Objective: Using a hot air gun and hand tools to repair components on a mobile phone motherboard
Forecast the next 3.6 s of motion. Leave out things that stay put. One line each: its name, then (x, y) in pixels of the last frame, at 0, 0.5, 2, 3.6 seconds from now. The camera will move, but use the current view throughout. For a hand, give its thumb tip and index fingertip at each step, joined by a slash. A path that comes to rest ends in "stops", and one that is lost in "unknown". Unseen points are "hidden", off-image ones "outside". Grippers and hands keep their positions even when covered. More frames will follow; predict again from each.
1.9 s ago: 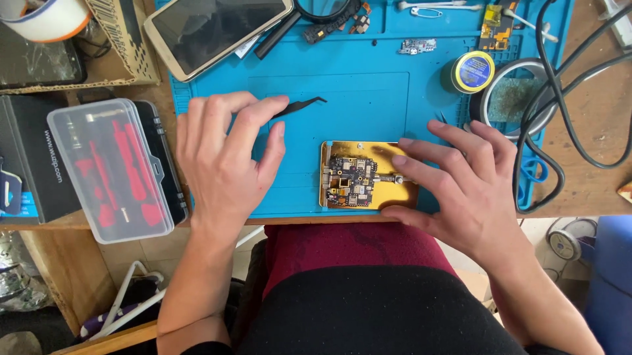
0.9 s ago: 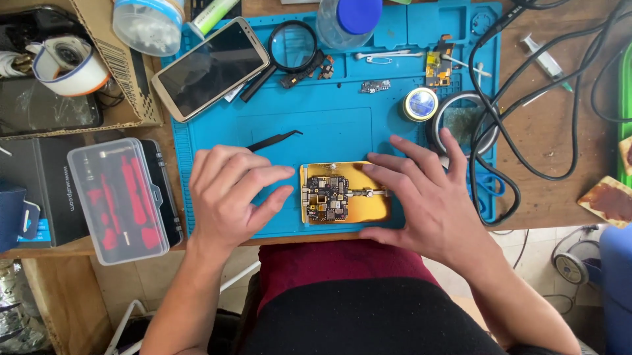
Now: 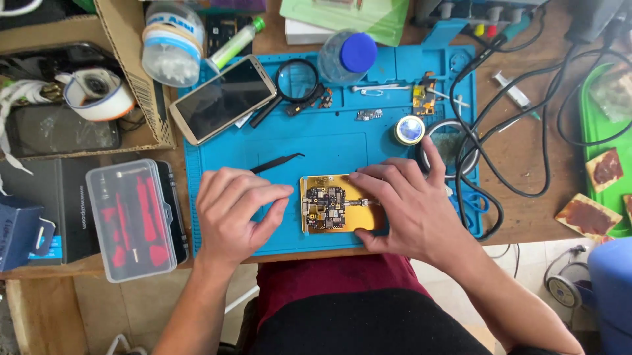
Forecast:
left hand: (286, 194)/(287, 193) (218, 219)/(363, 149) (298, 204)/(285, 181) (300, 272)/(319, 193)
right hand: (353, 234)/(354, 174) (314, 316)/(287, 256) (567, 9)/outside (458, 312)/(448, 252)

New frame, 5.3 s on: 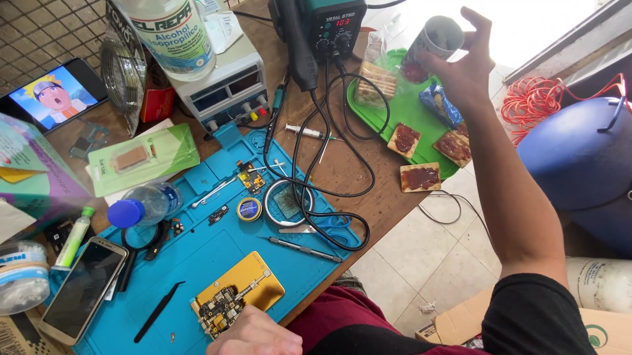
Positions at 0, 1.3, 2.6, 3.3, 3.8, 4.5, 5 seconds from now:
white patterned tea mug: (432, 47) (338, 274) outside outside outside (256, 335) (443, 133)
right hand: (420, 56)/(462, 15) (356, 324)/(319, 219) outside outside outside outside (420, 187)/(452, 100)

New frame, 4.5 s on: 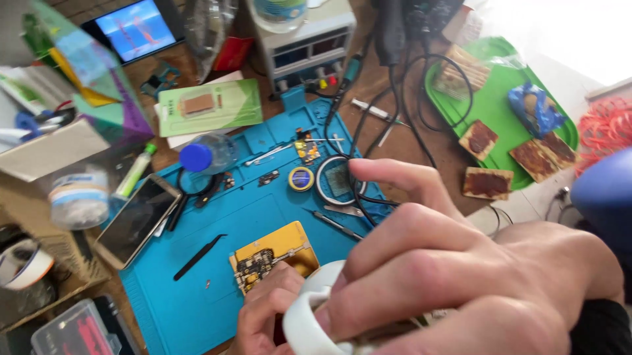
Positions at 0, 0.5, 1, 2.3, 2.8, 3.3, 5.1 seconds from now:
white patterned tea mug: (331, 311) (587, 131) (585, 45) (519, 58) stops
left hand: (301, 341)/(311, 314) (336, 318)/(341, 304) (320, 308)/(322, 310) (331, 320)/(335, 299) (335, 316)/(337, 297) (330, 321)/(333, 300) (339, 319)/(347, 307)
right hand: outside (508, 192)/(582, 97) (564, 52)/(591, 25) (500, 59)/(537, 26) unknown

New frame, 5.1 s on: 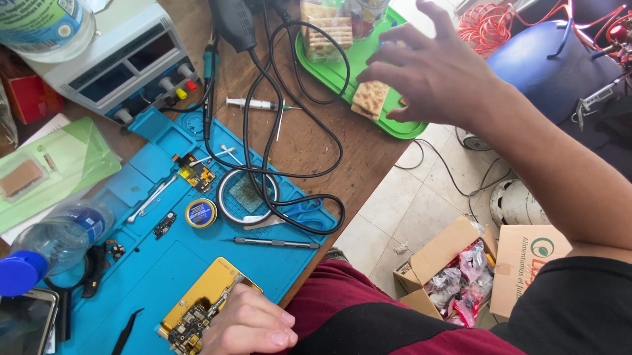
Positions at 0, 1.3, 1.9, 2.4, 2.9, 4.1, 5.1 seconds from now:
blue cookie packet: hidden (405, 50) (399, 53) (402, 57) (398, 56) (391, 68) (391, 68)
right hand: (393, 112)/(370, 72) (392, 46)/(413, 37) (385, 53)/(411, 41) (389, 53)/(410, 41) (391, 53)/(408, 44) (399, 30)/(415, 26) outside

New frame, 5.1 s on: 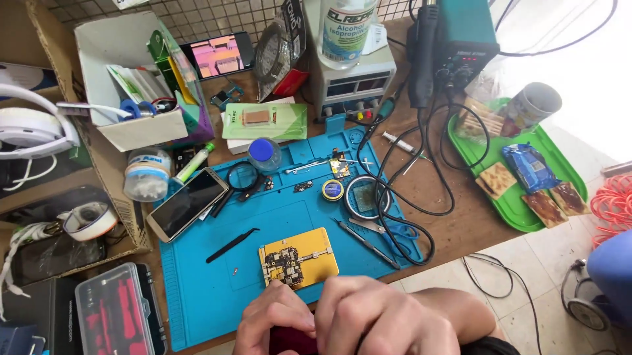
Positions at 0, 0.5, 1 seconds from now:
left hand: (299, 348)/(316, 323) outside/(321, 352) outside

